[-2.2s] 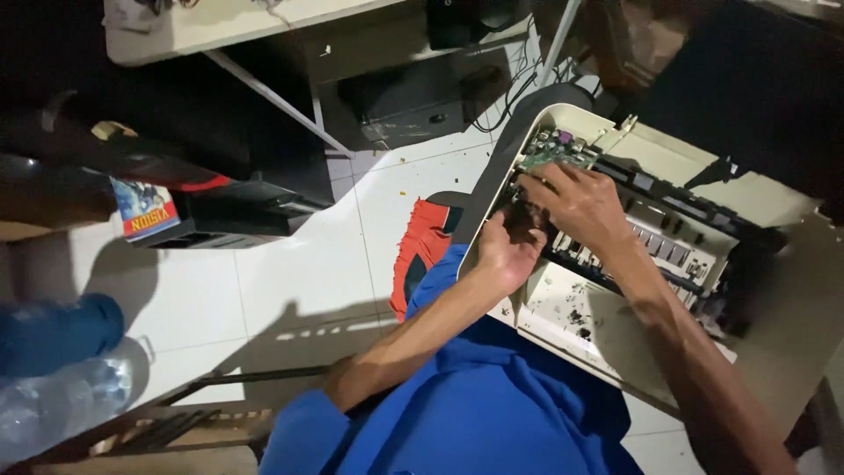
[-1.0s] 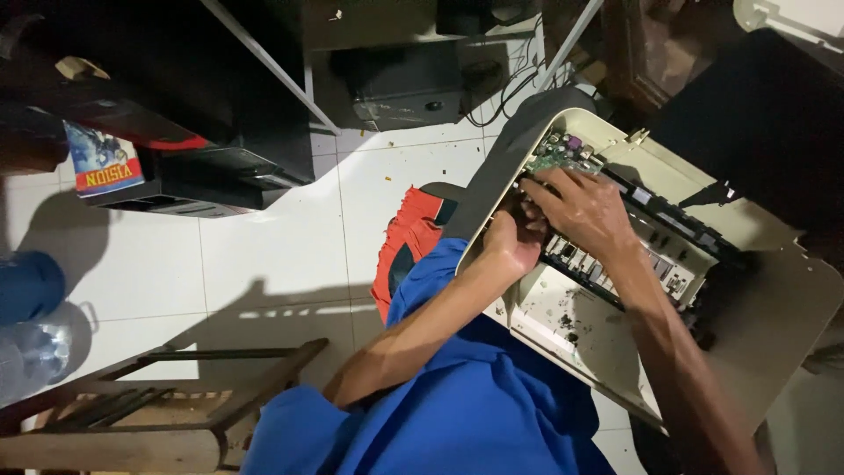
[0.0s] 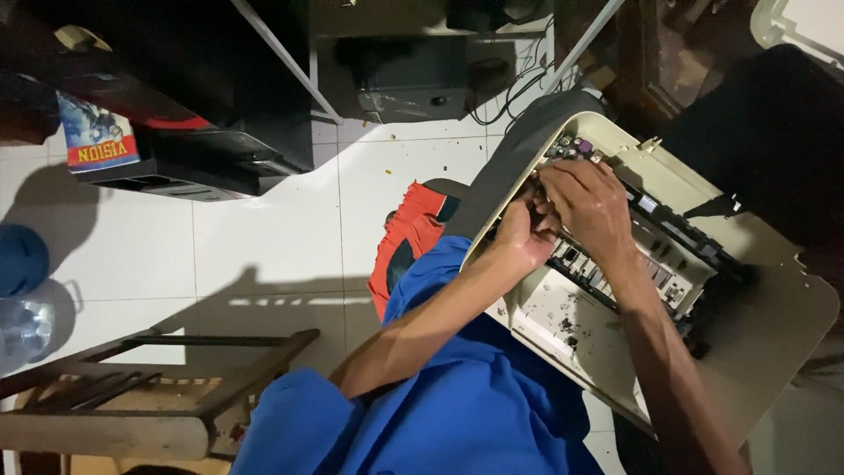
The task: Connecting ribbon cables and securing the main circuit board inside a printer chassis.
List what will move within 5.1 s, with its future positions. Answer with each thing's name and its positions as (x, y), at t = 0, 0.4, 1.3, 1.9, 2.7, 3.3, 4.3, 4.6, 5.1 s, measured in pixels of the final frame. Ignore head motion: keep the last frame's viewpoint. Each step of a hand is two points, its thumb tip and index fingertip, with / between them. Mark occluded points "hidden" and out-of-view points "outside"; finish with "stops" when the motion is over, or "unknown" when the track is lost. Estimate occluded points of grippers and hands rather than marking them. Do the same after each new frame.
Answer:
left hand: (538, 195)/(536, 197) (538, 196)/(537, 199) (530, 187)/(534, 194) (534, 179)/(537, 189) (534, 180)/(538, 185) (537, 181)/(540, 192) (537, 183)/(541, 196) stops
right hand: (543, 181)/(541, 176) (542, 172)/(544, 169) stops

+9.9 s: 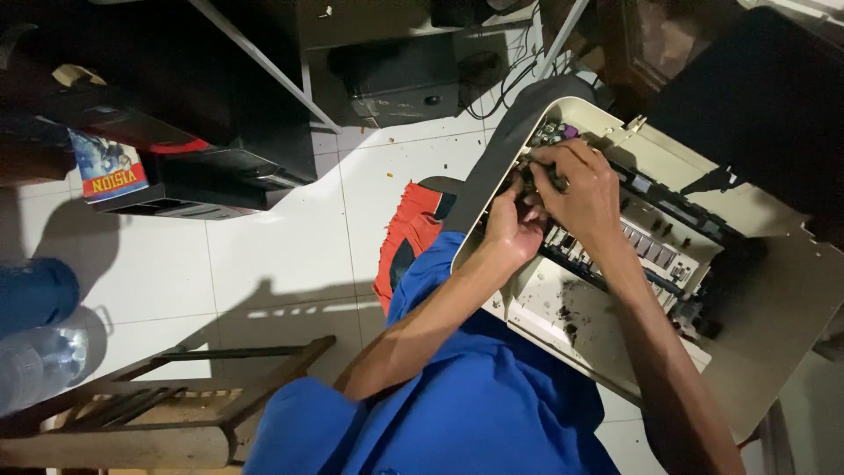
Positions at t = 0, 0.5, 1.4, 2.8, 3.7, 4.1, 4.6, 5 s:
right hand: (533, 160)/(535, 157) (530, 168)/(536, 160) (525, 169)/(533, 163) (524, 171)/(529, 174) (531, 167)/(530, 164) (529, 169)/(529, 177) (521, 171)/(522, 171) (534, 168)/(536, 156)

